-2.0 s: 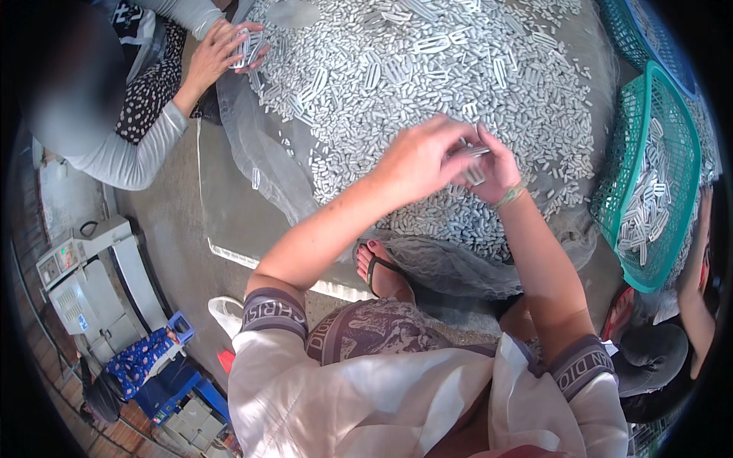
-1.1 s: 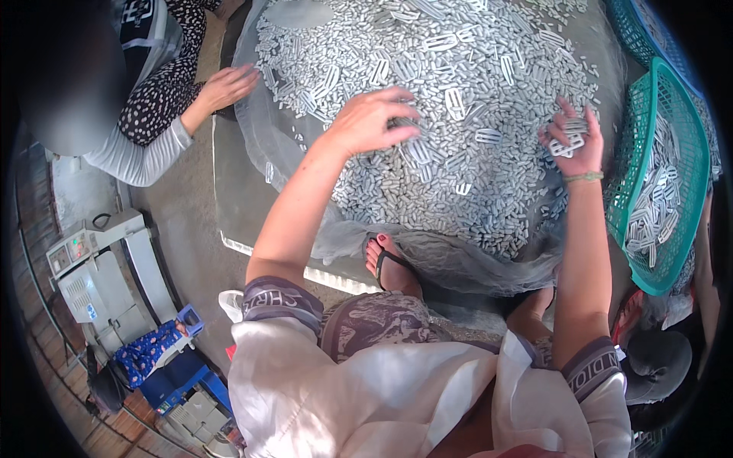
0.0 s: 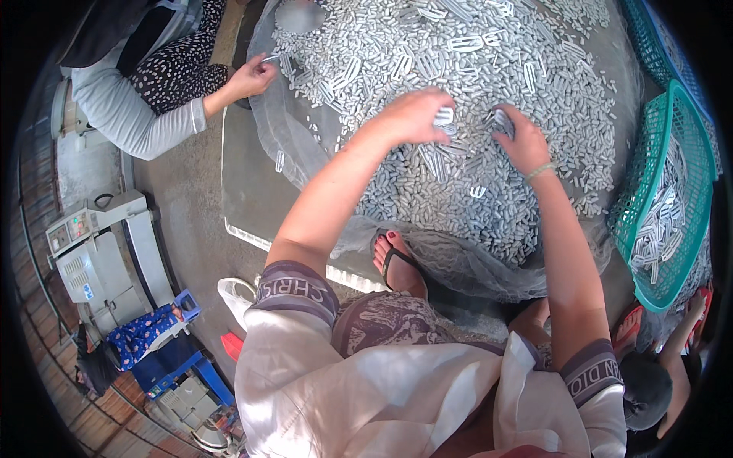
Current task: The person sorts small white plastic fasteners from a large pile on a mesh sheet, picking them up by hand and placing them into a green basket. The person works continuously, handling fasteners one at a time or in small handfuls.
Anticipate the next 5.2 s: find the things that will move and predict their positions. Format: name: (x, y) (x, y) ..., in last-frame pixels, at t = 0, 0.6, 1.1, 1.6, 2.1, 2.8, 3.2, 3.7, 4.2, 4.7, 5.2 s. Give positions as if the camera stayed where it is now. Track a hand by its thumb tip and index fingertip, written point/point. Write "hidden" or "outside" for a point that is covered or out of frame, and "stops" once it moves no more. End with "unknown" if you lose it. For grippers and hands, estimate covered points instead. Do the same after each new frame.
bunch of white slotted fasteners: (503, 123) (507, 131) (503, 141) (519, 130) (691, 196) hidden hidden hidden hidden hidden hidden
bunch of white slotted fasteners: (443, 117) (443, 113) (456, 108) hidden hidden hidden hidden hidden hidden hidden hidden
bunch of white slotted fasteners: hidden hidden hidden hidden hidden hidden hidden (504, 161) (518, 144) (463, 152) (462, 166)
bunch of white slotted fasteners: hidden hidden hidden hidden hidden hidden (415, 130) (445, 145) (423, 138) (398, 139) (384, 166)
left hand: (441, 135)/(447, 109) (450, 134)/(449, 114) (451, 104)/(460, 86) (515, 134)/(527, 104) (452, 153)/(452, 141) (450, 123)/(449, 113) (430, 154)/(427, 133) (453, 149)/(459, 129) (437, 149)/(426, 132) (416, 158)/(404, 141) (390, 173)/(378, 162)
right hand: (498, 130)/(501, 109) (507, 126)/(500, 109) (497, 115)/(494, 114) (529, 109)/(507, 96) (709, 195)/(705, 183) (487, 164)/(485, 151) (478, 204)/(473, 187) (491, 170)/(505, 160) (514, 138)/(512, 131) (461, 167)/(456, 141) (470, 173)/(465, 159)

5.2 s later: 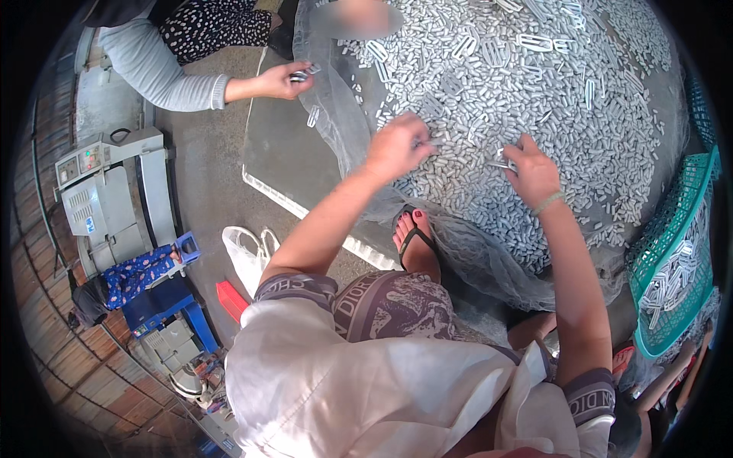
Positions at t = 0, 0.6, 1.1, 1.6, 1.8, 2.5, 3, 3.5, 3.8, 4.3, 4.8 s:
bunch of white slotted fasteners: (505, 161) (515, 151) (548, 150) (507, 171) (501, 168) (550, 152) hidden hidden hidden hidden hidden
bunch of white slotted fasteners: (426, 142) (397, 111) (390, 134) (459, 144) hidden hidden hidden hidden hidden hidden hidden
bunch of white slotted fasteners: hidden hidden hidden hidden hidden hidden (439, 124) (463, 105) (381, 98) (383, 70) (505, 47)
white slotted fastener: hidden hidden hidden hidden hidden hidden hidden hidden hidden (559, 162) (576, 162)
left hand: (431, 151)/(421, 137) (408, 120)/(400, 104) (402, 137)/(386, 128) (470, 153)/(459, 134) (499, 149)/(497, 134) (502, 93)/(498, 69) (442, 114)/(447, 114) (458, 99)/(470, 97) (395, 78)/(387, 86) (393, 74)/(379, 75) (515, 50)/(513, 38)
right hand: (511, 170)/(509, 155) (513, 156)/(518, 137) (536, 159)/(539, 145) (523, 138)/(492, 140) (520, 137)/(485, 139) (572, 139)/(546, 125) unknown

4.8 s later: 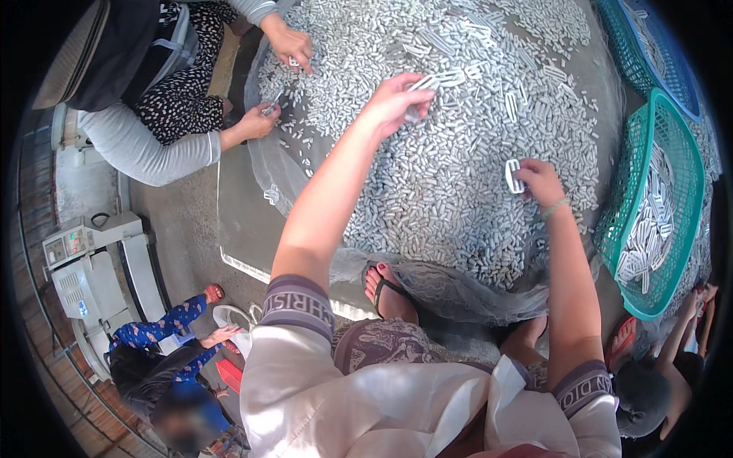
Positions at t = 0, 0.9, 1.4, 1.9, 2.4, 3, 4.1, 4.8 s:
bunch of white slotted fasteners: (420, 94) (613, 144) hidden hidden hidden hidden hidden hidden
bunch of white slotted fasteners: hidden hidden hidden (495, 192) (509, 178) (483, 187) (509, 149) (517, 137)
left hand: (429, 94)/(427, 82) (488, 94)/(474, 65) (429, 118)/(425, 105) (435, 180)/(440, 169) (435, 192)/(440, 180) (479, 183)/(497, 149) (420, 94)/(422, 85) (422, 122)/(422, 118)
right hand: (517, 172)/(515, 170) (634, 145)/(618, 125) (687, 198)/(690, 201) (485, 207)/(494, 193) (520, 162)/(500, 157) (507, 158)/(475, 155) (494, 148)/(503, 145) (512, 142)/(518, 121)

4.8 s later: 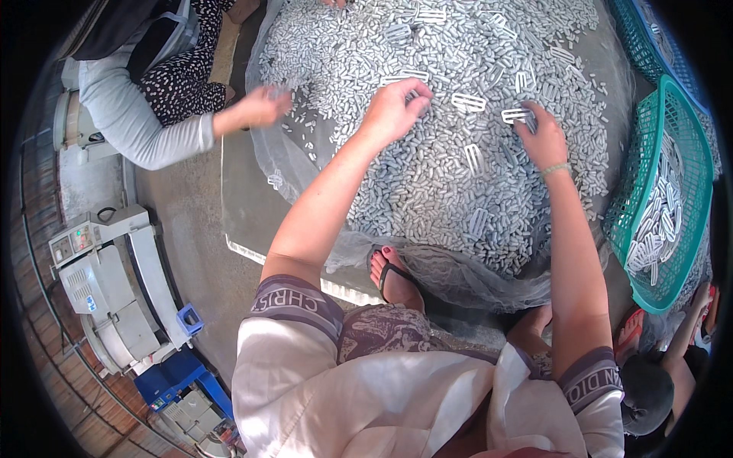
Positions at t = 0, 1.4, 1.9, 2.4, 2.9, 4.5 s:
bunch of white slotted fasteners: (525, 118) (499, 169) (564, 208) (622, 254) (663, 227) hidden
left hand: (426, 102)/(426, 98) (451, 97)/(443, 78) (446, 96)/(442, 86) (656, 237)/(656, 229) (561, 137)/(559, 109) (560, 163)/(550, 139)
right hand: (519, 124)/(525, 103) (490, 183)/(491, 166) (496, 232)/(489, 225) (656, 229)/(641, 201) (656, 224)/(671, 213) (567, 188)/(569, 180)

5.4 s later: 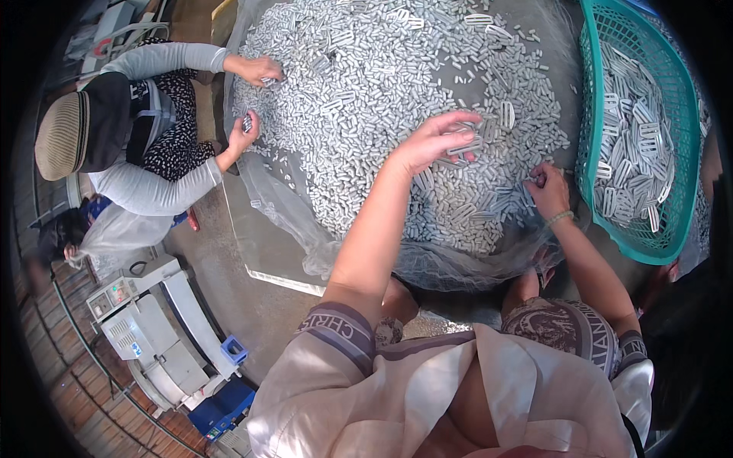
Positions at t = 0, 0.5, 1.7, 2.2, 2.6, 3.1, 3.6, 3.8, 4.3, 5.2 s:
bunch of white slotted fasteners: (463, 137) (440, 128) (630, 165) hidden hidden hidden hidden hidden hidden hidden
bunch of white slotted fasteners: hidden hidden hidden hidden hidden hidden (468, 202) (455, 196) (422, 180) (453, 200)
bunch of white slotted fasteners: hidden hidden hidden hidden hidden (541, 191) (537, 201) (526, 202) (526, 208) (526, 221)
left hand: (471, 128)/(478, 124) (452, 132)/(455, 110) (618, 176)/(608, 135) (490, 112)/(486, 98) (497, 192)/(493, 183) (472, 177)/(482, 170) (466, 217)/(467, 199) (457, 224)/(456, 204) (417, 190)/(418, 166) (461, 210)/(456, 204)
right hand: (528, 186)/(536, 172) (532, 191)/(541, 182) (631, 178)/(629, 172) (656, 180)/(665, 170) (529, 209)/(535, 193) (540, 195)/(541, 183) (545, 191)/(538, 188) (517, 207)/(525, 197) (518, 203)/(513, 190) (510, 227)/(504, 215)

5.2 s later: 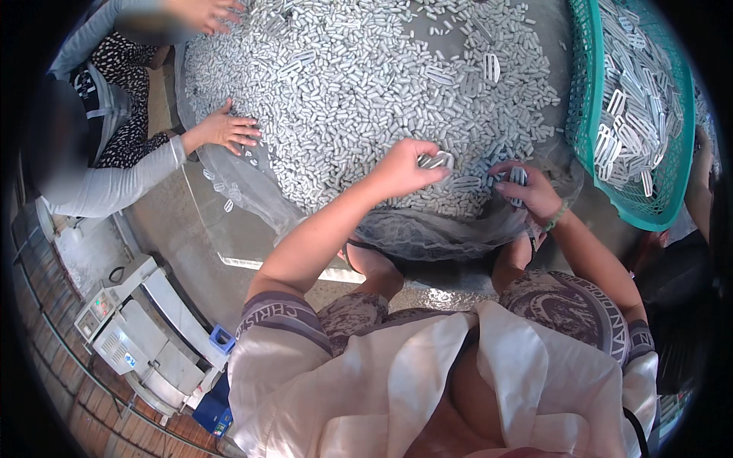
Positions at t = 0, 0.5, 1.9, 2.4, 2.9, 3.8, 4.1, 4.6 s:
bunch of white slotted fasteners: (434, 161) (479, 146) (499, 134) (481, 200) (485, 210) (480, 204) (478, 202) (500, 177)
bunch of white slotted fasteners: (517, 182) (527, 186) (517, 189) (500, 198) (501, 205) (504, 201) (505, 199) (511, 194)
left hand: (445, 173)/(437, 166) (486, 153)/(485, 145) (499, 147)/(499, 143) (482, 201)/(481, 209) (486, 212)/(483, 220) (499, 207)/(499, 214) (483, 207)/(477, 216) (503, 191)/(503, 193)
right hand: (500, 189)/(492, 176) (523, 184)/(508, 168) (518, 201)/(516, 204) (501, 205)/(503, 204) (502, 213)/(506, 210) (503, 214)/(505, 213) (505, 208)/(507, 212) (514, 201)/(508, 208)

